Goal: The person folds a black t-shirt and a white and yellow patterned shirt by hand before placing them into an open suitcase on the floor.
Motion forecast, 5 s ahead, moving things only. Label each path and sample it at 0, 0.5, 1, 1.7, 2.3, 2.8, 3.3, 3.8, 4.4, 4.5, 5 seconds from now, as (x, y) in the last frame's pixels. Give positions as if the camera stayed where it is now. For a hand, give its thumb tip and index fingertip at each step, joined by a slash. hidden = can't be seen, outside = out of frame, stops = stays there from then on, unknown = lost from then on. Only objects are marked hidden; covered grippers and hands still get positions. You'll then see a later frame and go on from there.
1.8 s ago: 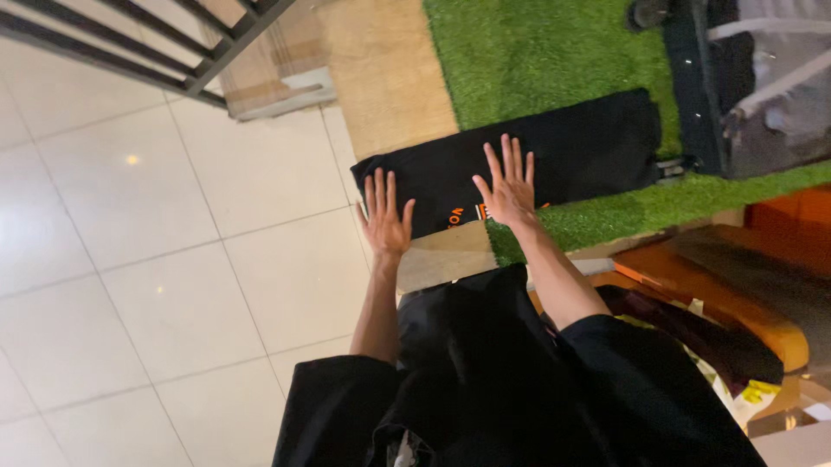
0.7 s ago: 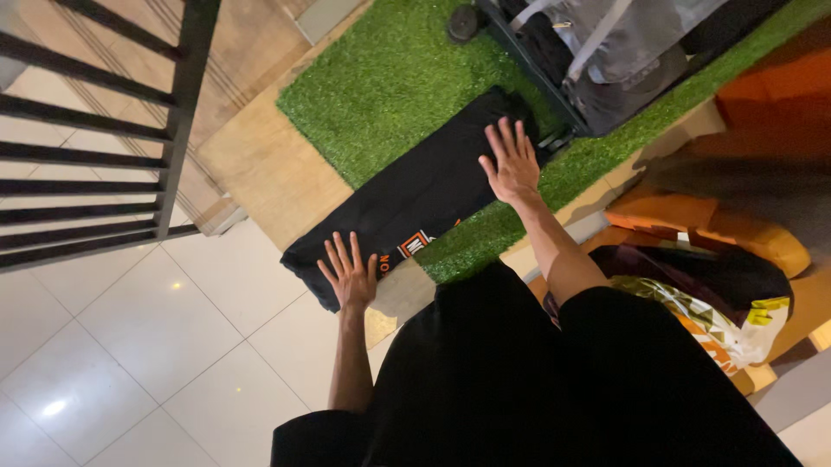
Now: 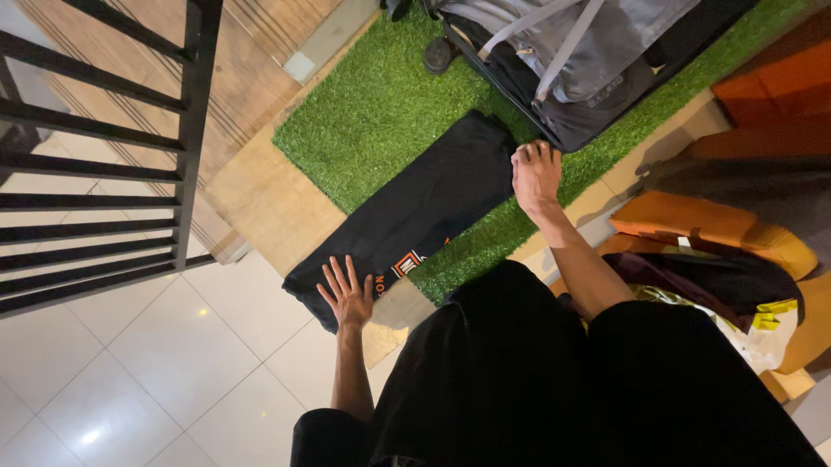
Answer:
black t-shirt with orange lettering: (409, 218) (411, 220) (411, 217) (428, 215) (436, 210) (439, 215) (404, 233) (363, 231) (366, 223) (366, 221) (337, 249)
left hand: (370, 278)/(346, 257) (372, 280)/(348, 259) (372, 275)/(347, 253) (459, 170)/(455, 139) (489, 164)/(484, 128) (497, 155)/(501, 140) (457, 170)/(460, 150) (365, 194)/(374, 175) (380, 210)/(367, 185) (380, 214)/(359, 186) (408, 238)/(390, 205)
right hand: (512, 158)/(517, 154) (516, 170)/(514, 158) (527, 162)/(542, 157) (521, 198)/(524, 204) (521, 198)/(528, 205) (541, 197)/(543, 208) (496, 217)/(502, 210) (417, 247)/(416, 238) (404, 255)/(405, 236) (409, 239)/(410, 220) (418, 236)/(425, 201)

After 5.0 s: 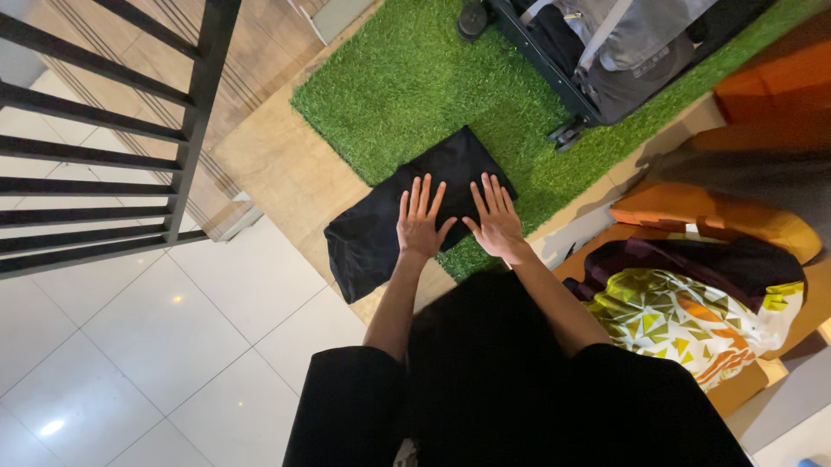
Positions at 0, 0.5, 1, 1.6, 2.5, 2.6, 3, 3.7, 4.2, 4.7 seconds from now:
black t-shirt with orange lettering: (418, 210) (418, 210) (418, 210) (418, 210) (449, 233) (449, 233) (451, 225) stops
left hand: (455, 219)/(441, 182) (432, 241)/(416, 209) (434, 242)/(419, 208) (463, 222)/(440, 220) (471, 203)/(447, 202) (465, 203)/(442, 203) (511, 217)/(470, 208) (513, 246)/(486, 229) (447, 279)/(435, 284) (411, 273)/(408, 286)
right hand: (464, 218)/(476, 182) (463, 216)/(471, 181) (470, 208)/(476, 184) (463, 182)/(455, 154) (462, 174)/(455, 165) (461, 173)/(455, 164) (489, 192)/(467, 169) (506, 196)/(482, 170) (472, 179)/(452, 165) (408, 201)/(391, 193)

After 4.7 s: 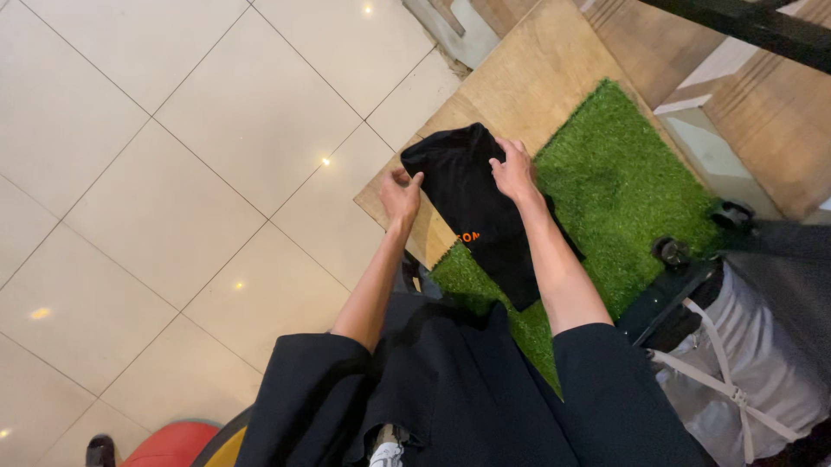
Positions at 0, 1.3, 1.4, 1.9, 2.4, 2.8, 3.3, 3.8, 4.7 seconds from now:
black t-shirt with orange lettering: (483, 208) (513, 242) (512, 246) (512, 242) (515, 236) (516, 232) (532, 248) stops
left hand: (420, 175)/(403, 173) (494, 285)/(503, 267) (509, 303)/(518, 285) (503, 308)/(520, 296) (519, 285)/(538, 264) (531, 230)/(564, 200) (538, 240)/(558, 217) (522, 227)/(518, 209) (491, 240)/(486, 232)
right hand: (492, 161)/(498, 141) (547, 209)/(549, 195) (560, 231)/(562, 216) (568, 267)/(564, 259) (549, 271)/(566, 254) (524, 275)/(521, 276) (516, 289)/(515, 290) (588, 266)/(592, 271) (539, 283)/(543, 286)

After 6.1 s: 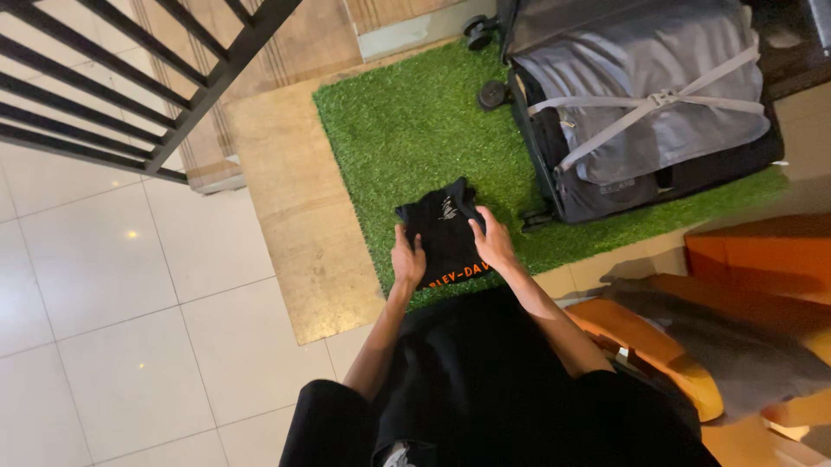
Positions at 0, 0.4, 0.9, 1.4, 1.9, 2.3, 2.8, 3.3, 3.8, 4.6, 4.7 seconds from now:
black t-shirt with orange lettering: (444, 236) (514, 195) (663, 107) (648, 87) (685, 77) (702, 71) stops
left hand: (418, 235)/(401, 225) (480, 215)/(468, 200) (584, 137)/(568, 117) (593, 109)/(566, 106) (621, 110)/(599, 90) (655, 107)/(646, 71) (637, 103)/(614, 75) (633, 85)/(618, 53) (660, 110)/(652, 74) (642, 132)/(630, 98) (635, 135)/(624, 99)
right hand: (470, 221)/(477, 207) (542, 184)/(545, 171) (682, 103)/(683, 87) (654, 83)/(664, 69) (675, 82)/(697, 55) (645, 95)/(650, 61) (639, 100)/(647, 65) (653, 64)/(659, 41) (652, 102)/(652, 72) (661, 112)/(661, 82) (657, 113)/(659, 83)

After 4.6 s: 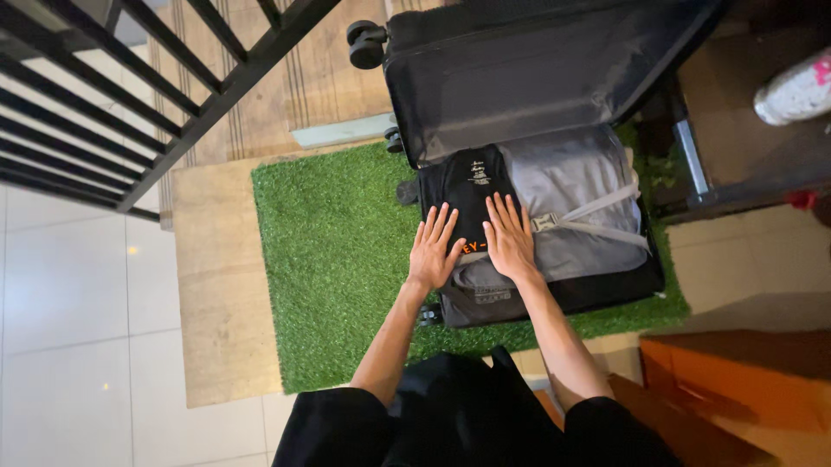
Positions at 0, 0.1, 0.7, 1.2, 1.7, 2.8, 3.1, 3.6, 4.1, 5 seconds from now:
left hand: (463, 241)/(454, 209) (458, 243)/(449, 209) (427, 237)/(419, 205) (423, 271)/(435, 241) (422, 272)/(433, 243) outside/(445, 466) outside outside outside outside
right hand: (487, 225)/(490, 197) (485, 225)/(489, 198) (449, 238)/(468, 215) (430, 265)/(456, 247) (427, 277)/(448, 257) outside outside outside outside outside

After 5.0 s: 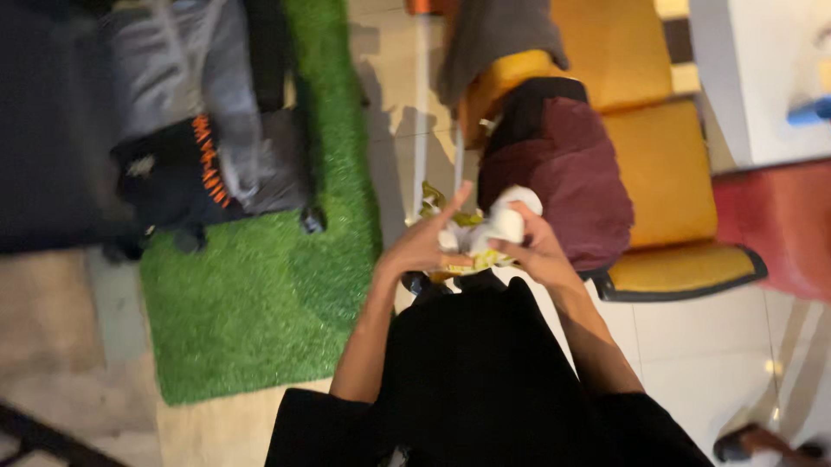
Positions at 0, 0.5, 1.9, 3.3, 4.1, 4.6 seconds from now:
white and yellow patterned shirt: (480, 231) (309, 252) (278, 269) (329, 324) (336, 318) (345, 303)
left hand: (468, 261)/(462, 188) (356, 258)/(306, 211) (341, 302)/(344, 321) (415, 368)/(402, 377) (407, 360)/(391, 384) (386, 373)/(378, 385)
right hand: (488, 245)/(492, 214) (384, 259)/(352, 214) (367, 213)/(341, 216) (415, 225)/(398, 221) (380, 181)/(381, 161) (390, 183)/(401, 154)

